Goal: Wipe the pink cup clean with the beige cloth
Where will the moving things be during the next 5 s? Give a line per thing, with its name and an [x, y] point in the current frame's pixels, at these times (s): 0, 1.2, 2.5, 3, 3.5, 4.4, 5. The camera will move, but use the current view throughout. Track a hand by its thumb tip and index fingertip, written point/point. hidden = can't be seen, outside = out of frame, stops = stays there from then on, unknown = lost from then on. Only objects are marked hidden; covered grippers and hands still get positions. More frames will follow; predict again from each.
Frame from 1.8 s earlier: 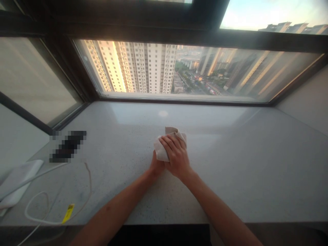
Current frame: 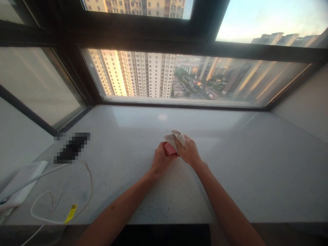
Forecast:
pink cup: [170, 149] hidden hidden hidden [152, 140] [159, 144] [164, 147]
beige cloth: [175, 139] [163, 153] [159, 147] [154, 144] [161, 145] [166, 147] [171, 142]
right hand: [176, 138]/[173, 134] [168, 161]/[161, 145] [163, 151]/[155, 140] [157, 156]/[153, 139] [162, 156]/[163, 140] [165, 154]/[164, 137] [171, 143]/[166, 134]

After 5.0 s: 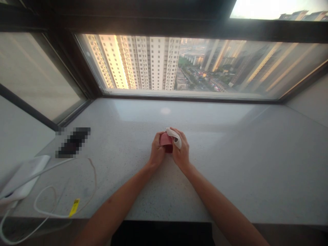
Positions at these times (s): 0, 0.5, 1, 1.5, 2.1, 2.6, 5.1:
pink cup: [167, 142] [171, 144] [172, 143] [174, 142] [168, 140] [170, 141] [161, 143]
beige cloth: [175, 137] [177, 139] [176, 134] [182, 135] [171, 134] [181, 135] [172, 132]
left hand: [167, 143]/[167, 135] [173, 147]/[173, 140] unknown
right hand: [175, 139]/[169, 128] [173, 140]/[172, 132] [175, 135]/[170, 131] [181, 133]/[175, 133] [170, 135]/[165, 133] [180, 133]/[173, 132] [171, 137]/[165, 131]

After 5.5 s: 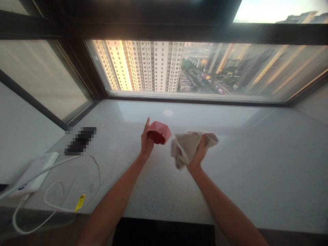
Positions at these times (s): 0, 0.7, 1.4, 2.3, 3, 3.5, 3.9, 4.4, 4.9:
pink cup: [159, 133] [170, 137] [172, 140] [171, 140] [171, 140] [171, 140] [173, 139] [128, 129] [126, 131]
beige cloth: [190, 146] [180, 144] [205, 140] [169, 175] [169, 175] [169, 175] [169, 175] [169, 175] [160, 175]
left hand: [154, 129]/[149, 119] [171, 146]/[167, 129] [172, 147]/[168, 133] [156, 138]/[156, 129] [155, 138]/[155, 131] [155, 138]/[155, 131] [182, 145]/[176, 126] [134, 130]/[126, 120] [187, 192]/[188, 170]
right hand: [195, 135]/[185, 133] [183, 130]/[178, 133] [212, 129]/[206, 130] [191, 136]/[192, 129] [187, 140]/[189, 133] unknown

